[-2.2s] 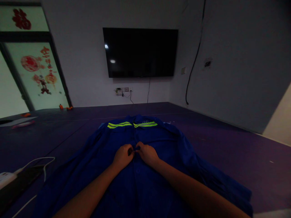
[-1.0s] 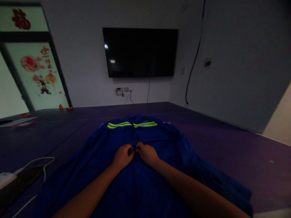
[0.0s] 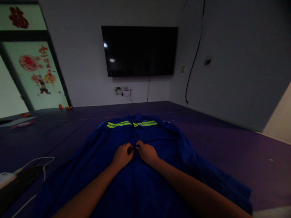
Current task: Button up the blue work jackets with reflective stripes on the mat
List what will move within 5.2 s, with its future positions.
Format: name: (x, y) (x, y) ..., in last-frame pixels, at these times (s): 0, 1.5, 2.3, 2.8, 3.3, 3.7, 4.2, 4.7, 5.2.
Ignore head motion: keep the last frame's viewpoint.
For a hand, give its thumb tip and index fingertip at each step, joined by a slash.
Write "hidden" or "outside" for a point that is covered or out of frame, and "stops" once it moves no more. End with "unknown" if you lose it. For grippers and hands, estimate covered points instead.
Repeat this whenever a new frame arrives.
left hand: (133, 152)/(134, 152) (141, 156)/(132, 164) (138, 176)/(133, 176) (135, 177)/(133, 174) (136, 175)/(131, 174) (136, 175)/(132, 174) (136, 174)/(131, 172) (135, 175)/(135, 172) (137, 176)/(136, 171)
right hand: (137, 149)/(137, 146) (141, 142)/(139, 139) (138, 170)/(141, 176) (139, 174)/(140, 176) (138, 177)/(141, 176) (137, 176)/(141, 178) (137, 174)/(142, 176) stops

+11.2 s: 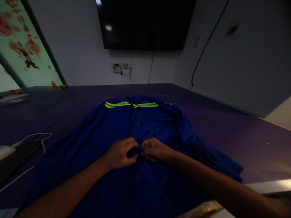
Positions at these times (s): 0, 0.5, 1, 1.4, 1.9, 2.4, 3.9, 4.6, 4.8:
right hand: (142, 155)/(142, 153) (141, 154)/(141, 153) (140, 153)/(141, 151) (140, 153)/(141, 151) (140, 152)/(141, 150) (140, 153)/(141, 152) (138, 151)/(141, 152) stops

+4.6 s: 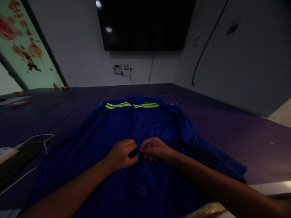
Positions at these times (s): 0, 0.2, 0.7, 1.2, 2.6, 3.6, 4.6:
left hand: (138, 153)/(136, 154) (138, 153)/(135, 154) (139, 154)/(137, 154) (140, 155)/(138, 154) (140, 155)/(136, 156) (136, 154)/(137, 156) (140, 147)/(133, 154)
right hand: (139, 151)/(141, 152) (139, 150)/(141, 151) (138, 152)/(142, 151) (138, 153)/(143, 151) (143, 153)/(145, 154) (141, 153)/(146, 154) (149, 130)/(152, 135)

